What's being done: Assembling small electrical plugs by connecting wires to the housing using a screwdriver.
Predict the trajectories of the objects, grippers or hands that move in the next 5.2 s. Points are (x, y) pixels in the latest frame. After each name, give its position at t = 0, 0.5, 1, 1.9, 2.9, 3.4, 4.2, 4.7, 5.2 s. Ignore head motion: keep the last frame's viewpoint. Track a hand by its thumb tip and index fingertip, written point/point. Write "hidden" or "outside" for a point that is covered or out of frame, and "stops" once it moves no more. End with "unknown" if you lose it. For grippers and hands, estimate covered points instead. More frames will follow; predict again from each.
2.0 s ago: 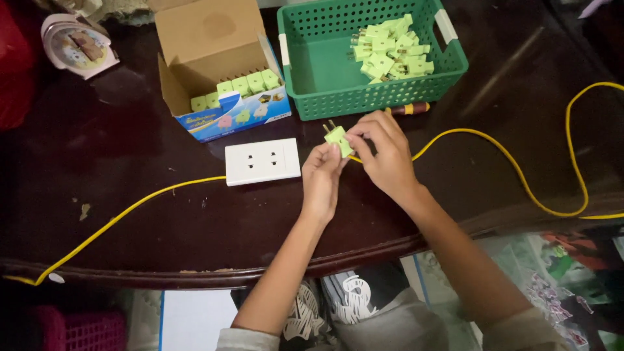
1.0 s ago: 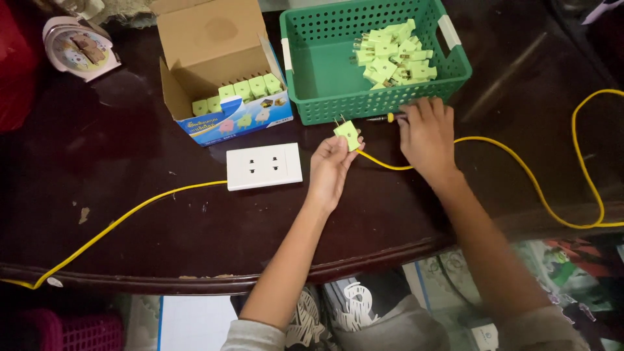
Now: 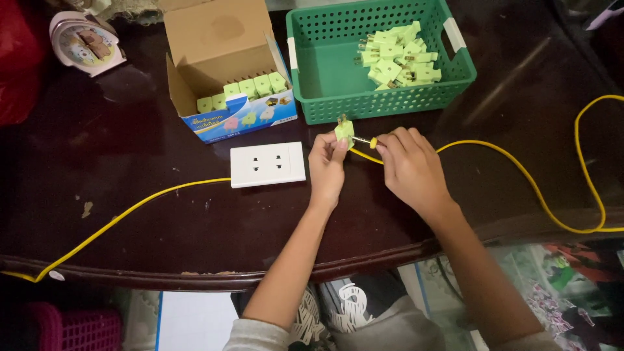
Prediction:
maroon and yellow screwdriver: (381, 145) (382, 145) (381, 149) (380, 153) (380, 149) (377, 152) (377, 154) (377, 158) (383, 151)
right hand: (379, 144)/(379, 145) (375, 147)/(378, 142) (370, 150)/(374, 143) (368, 156)/(377, 148) (369, 149)/(372, 141) (368, 151)/(373, 143) (368, 151)/(373, 146) (372, 151)/(378, 156) (378, 145)/(383, 147)

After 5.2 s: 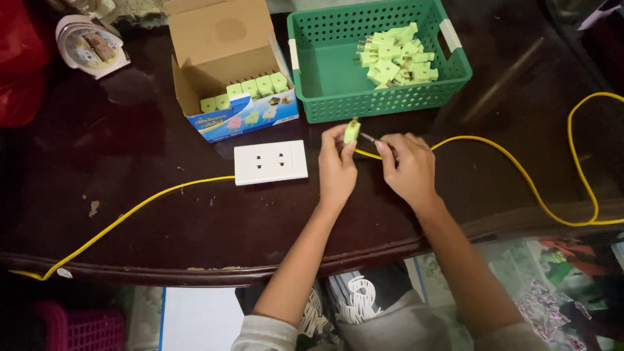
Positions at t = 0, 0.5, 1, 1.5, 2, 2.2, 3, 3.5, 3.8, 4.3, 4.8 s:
light green electrical plug: (351, 133) (348, 139) (351, 144) (347, 149) (295, 145) (285, 145) stops
maroon and yellow screwdriver: (384, 145) (405, 130) (387, 177) stops
long yellow plug cable: (515, 159) (517, 154) (518, 150) (504, 139) (463, 135) (452, 121) (436, 131) stops
left hand: (351, 141)/(347, 128) (360, 144)/(346, 128) (359, 150)/(344, 132) (307, 169)/(281, 141) (289, 181)/(240, 147) (288, 180)/(241, 148) (289, 181)/(240, 148) (289, 181)/(239, 148) (290, 180)/(236, 148) (287, 179)/(245, 152) (288, 179)/(236, 156)
right hand: (378, 142)/(383, 144) (392, 132)/(400, 119) (369, 148)/(361, 155) (355, 140)/(350, 139) (295, 144)/(295, 135) (279, 152)/(283, 145) (277, 158)/(285, 147) (278, 158)/(282, 143) stops

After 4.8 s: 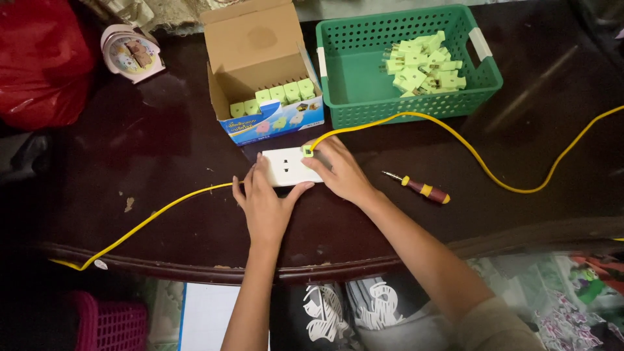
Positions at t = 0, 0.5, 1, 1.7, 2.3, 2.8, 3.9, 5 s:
light green electrical plug: (307, 151) (315, 147) (308, 152) (306, 154) (308, 156) (307, 155) (325, 148) (395, 154)
maroon and yellow screwdriver: (419, 187) (419, 187) (419, 187) (419, 187) (419, 187) (419, 187) (419, 187) (467, 138)
long yellow plug cable: (464, 142) (468, 142) (466, 146) (465, 146) (468, 146) (470, 147) (480, 146) (548, 140)
left hand: (312, 185)/(262, 160) (312, 186)/(264, 162) (312, 186)/(264, 162) (312, 186)/(263, 161) (312, 185)/(263, 162) (312, 186)/(263, 162) (328, 184)/(295, 148) (397, 165)/(391, 147)
right hand: (305, 160)/(304, 152) (310, 148)/(307, 136) (302, 160)/(304, 149) (303, 164)/(307, 153) (307, 159)/(306, 141) (305, 169)/(309, 155) (316, 162)/(317, 141) (453, 124)/(454, 119)

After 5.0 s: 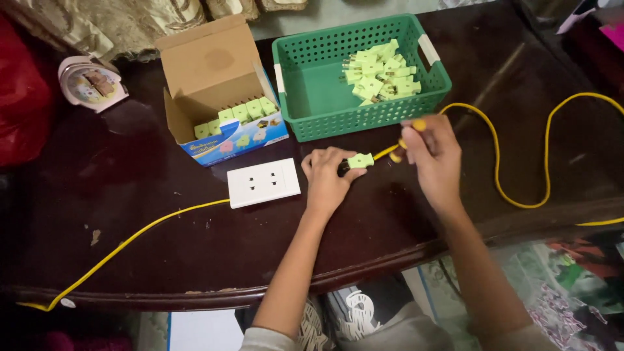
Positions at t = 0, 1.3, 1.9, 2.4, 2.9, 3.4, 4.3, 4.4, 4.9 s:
maroon and yellow screwdriver: (405, 144) (367, 142) (368, 142) (372, 141) (366, 141) (371, 140) (372, 137) (373, 136) (376, 141)
right hand: (406, 129)/(407, 124) (379, 132)/(366, 121) (375, 130)/(368, 124) (373, 131)/(379, 123) (381, 123)/(361, 113) (385, 120)/(371, 122) (386, 118)/(368, 114) (391, 116)/(371, 108) (382, 127)/(381, 125)

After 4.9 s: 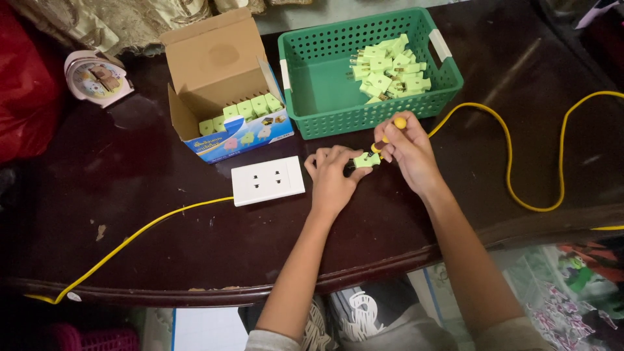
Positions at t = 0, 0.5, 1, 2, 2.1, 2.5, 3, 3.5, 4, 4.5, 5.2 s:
right hand: (391, 124)/(390, 123) (401, 117)/(382, 105) (401, 116)/(379, 111) (383, 127)/(376, 115) (386, 127)/(375, 114) (382, 133)/(383, 119) (390, 126)/(378, 109) (387, 125)/(387, 119) (390, 127)/(380, 109) (392, 125)/(381, 109) (395, 122)/(385, 101)

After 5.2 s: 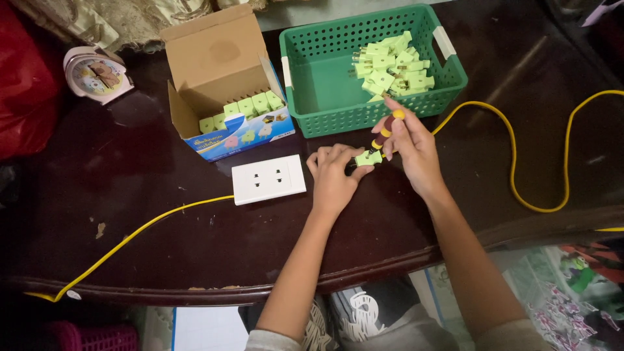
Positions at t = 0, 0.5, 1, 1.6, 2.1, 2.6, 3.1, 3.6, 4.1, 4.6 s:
light green electrical plug: (369, 158) (367, 159) (370, 172) (370, 173) (366, 191) (366, 191) (366, 191) (366, 191) (364, 197) (366, 196)
maroon and yellow screwdriver: (384, 134) (392, 128) (393, 130) (387, 134) (387, 135) (387, 134) (388, 133) (396, 127) (406, 137) (399, 142)
long yellow plug cable: (513, 134) (513, 134) (512, 137) (512, 139) (511, 146) stops
light green plug cover: hidden hidden hidden hidden (365, 157) (365, 176) stops
left hand: (370, 168)/(364, 152) (369, 168)/(362, 151) (373, 180)/(365, 164) (373, 183)/(365, 167) (361, 162)/(360, 161) (362, 165)/(358, 168) (372, 170)/(368, 161) (357, 170)/(357, 165) (362, 201)/(351, 186) (362, 202)/(351, 189)
right hand: (398, 120)/(388, 99) (416, 112)/(405, 93) (419, 110)/(405, 104) (407, 112)/(396, 113) (406, 112)/(395, 114) (406, 113)/(395, 113) (409, 111)/(398, 112) (419, 111)/(414, 114) (409, 137)/(414, 129) (384, 184)/(382, 175)

